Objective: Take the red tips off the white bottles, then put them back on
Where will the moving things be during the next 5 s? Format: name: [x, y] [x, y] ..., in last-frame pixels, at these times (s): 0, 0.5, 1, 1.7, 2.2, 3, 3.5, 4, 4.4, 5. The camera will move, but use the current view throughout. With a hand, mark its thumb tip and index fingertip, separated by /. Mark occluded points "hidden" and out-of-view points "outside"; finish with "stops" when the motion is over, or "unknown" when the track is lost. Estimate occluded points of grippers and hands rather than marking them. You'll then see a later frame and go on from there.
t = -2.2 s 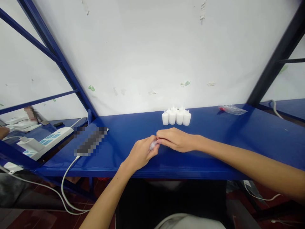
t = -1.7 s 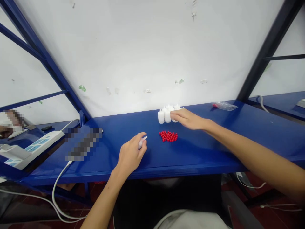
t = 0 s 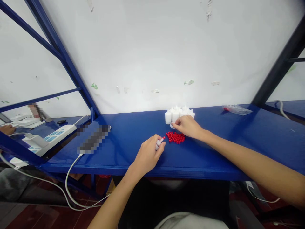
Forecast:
white nozzle cap: [159, 143] [161, 144] [162, 145] [163, 146] [166, 135] [173, 124] stops
white nozzle cap: hidden hidden hidden hidden [159, 147] [161, 144] [161, 144] [162, 144] [162, 144] [173, 120]
left hand: [164, 142]/[163, 144] [165, 145]/[164, 144] [167, 148]/[167, 140] [167, 147]/[167, 143] [168, 146]/[163, 136] [165, 145]/[165, 144] [165, 146]/[167, 141] [166, 146]/[167, 143] [166, 146]/[166, 138] [167, 145]/[164, 135]
right hand: [172, 124]/[178, 131] [165, 141]/[169, 140] [175, 126]/[179, 130] [183, 132]/[177, 134] [169, 131]/[173, 136] [166, 138]/[169, 138] [176, 127]/[181, 130] [182, 131]/[177, 133] [178, 128]/[174, 130] [175, 119]/[178, 124]

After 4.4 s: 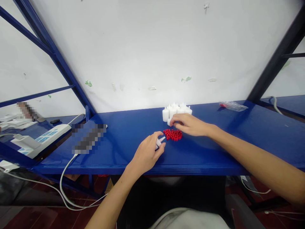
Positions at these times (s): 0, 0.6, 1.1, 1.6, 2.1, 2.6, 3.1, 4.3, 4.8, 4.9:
white nozzle cap: [159, 142] [170, 117] stops
white nozzle cap: hidden [156, 143] [157, 144] [157, 144] [157, 144] [159, 143] [160, 144] [158, 141] [160, 142] [163, 131]
right hand: [176, 125]/[171, 128] [172, 117]/[175, 121] [174, 115]/[174, 116] [180, 128]/[177, 132] [180, 129]/[174, 132] [163, 144]/[171, 143] [162, 142]/[169, 145] [180, 126]/[174, 127] [163, 137]/[167, 140] [167, 126]/[168, 128]

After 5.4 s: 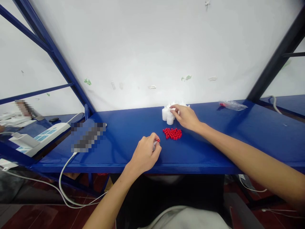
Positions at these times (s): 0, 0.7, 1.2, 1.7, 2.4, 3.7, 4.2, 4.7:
white nozzle cap: [170, 123] [170, 123] [170, 123] [170, 123] [170, 123] [170, 123] [170, 123] [163, 128]
white nozzle cap: [170, 120] [170, 120] [170, 120] [170, 120] [170, 120] [170, 120] [170, 120] [163, 126]
white nozzle cap: [170, 118] [170, 118] [170, 118] [170, 118] [170, 118] [170, 118] [170, 118] [163, 124]
white nozzle cap: [170, 113] [170, 115] [170, 115] [170, 115] [170, 115] [170, 115] [170, 115] [164, 122]
white nozzle cap: [155, 144] [158, 141] [159, 141] [141, 129] [165, 110] [171, 113] [171, 113] [164, 119]
left hand: [158, 142]/[159, 144] [164, 143]/[163, 142] [161, 141]/[161, 142] [143, 124]/[143, 129] [169, 107]/[168, 107] [158, 116]/[158, 120] [159, 120]/[157, 123] [163, 117]/[163, 114]
right hand: [172, 111]/[170, 110] [163, 139]/[168, 143] [161, 135]/[167, 145] [179, 113]/[187, 119] [180, 129]/[181, 129] [181, 129]/[179, 130] [179, 123]/[176, 123] [180, 125]/[174, 126]

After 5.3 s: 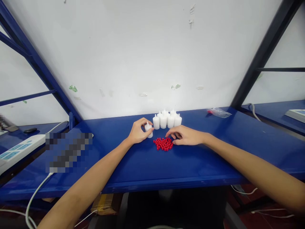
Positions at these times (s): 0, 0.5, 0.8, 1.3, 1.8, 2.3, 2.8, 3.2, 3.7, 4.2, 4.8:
white nozzle cap: [150, 136] [146, 132] hidden hidden hidden hidden hidden [143, 132] stops
white nozzle cap: [148, 127] [144, 123] [148, 125] [152, 132] [151, 130] [151, 131] [151, 133] [151, 133] [151, 133] [151, 131] [150, 129]
left hand: [154, 128]/[153, 126] [147, 124]/[148, 124] [149, 126]/[150, 130] [152, 133]/[152, 137] [155, 125]/[153, 135] [154, 130]/[150, 137] [154, 137]/[155, 131] [144, 125]/[142, 121] [155, 133]/[158, 133] [152, 137]/[153, 134] [152, 134]/[152, 129]
right hand: [174, 143]/[167, 139] [172, 142]/[165, 138] [171, 141]/[166, 140] [168, 135]/[166, 137] [155, 127]/[153, 130] [154, 132]/[151, 134] [156, 131]/[154, 132] [157, 130]/[155, 130] [156, 135]/[152, 132] [154, 138]/[151, 135] [157, 130]/[156, 127]

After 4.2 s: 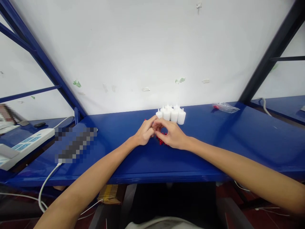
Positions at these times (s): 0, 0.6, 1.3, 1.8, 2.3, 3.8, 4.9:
white nozzle cap: hidden hidden hidden hidden hidden [151, 130] [153, 124]
white nozzle cap: [153, 126] [152, 124] [145, 121] [144, 122] [144, 122] stops
small red tip: hidden [158, 121] [144, 118] [145, 118] [143, 117] stops
left hand: [155, 131]/[156, 129] [154, 129]/[154, 124] [147, 122]/[146, 122] [148, 126]/[145, 121] [144, 113]/[143, 117] [159, 129]/[158, 128] [157, 124]/[158, 123]
right hand: [156, 132]/[153, 129] [159, 124]/[159, 122] [160, 125]/[159, 127] [160, 125]/[159, 127] [159, 125]/[158, 126] [160, 126]/[158, 126] [158, 128]/[156, 127]

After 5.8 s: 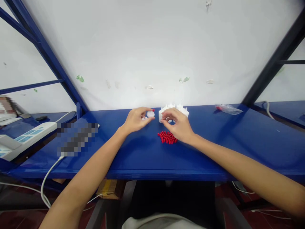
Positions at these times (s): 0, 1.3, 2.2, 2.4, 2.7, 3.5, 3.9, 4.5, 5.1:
white nozzle cap: hidden hidden hidden hidden hidden hidden [149, 125] [156, 131] [159, 126]
white nozzle cap: hidden hidden [155, 121] [148, 109] [142, 108] hidden hidden [145, 113] [145, 113]
small red tip: [153, 111] [145, 112] [145, 112] [145, 112] [145, 112] hidden hidden hidden hidden
small red tip: hidden hidden [161, 119] [151, 106] [140, 103] [143, 106] stops
small red tip: hidden hidden hidden hidden hidden hidden [164, 122] [156, 126] [159, 119]
left hand: [154, 118]/[153, 111] [161, 128]/[166, 119] [158, 126]/[159, 122] [150, 113]/[150, 106] [144, 109]/[141, 105] [144, 108]/[147, 113] [152, 113]/[157, 111] [157, 111]/[163, 111] [160, 113]/[166, 111]
right hand: [164, 120]/[163, 118] [159, 130]/[156, 122] [162, 121]/[160, 120] [162, 121]/[160, 117] [167, 125]/[167, 126] [168, 129]/[170, 131] [165, 124]/[164, 125] [158, 129]/[154, 127] [162, 125]/[159, 119]

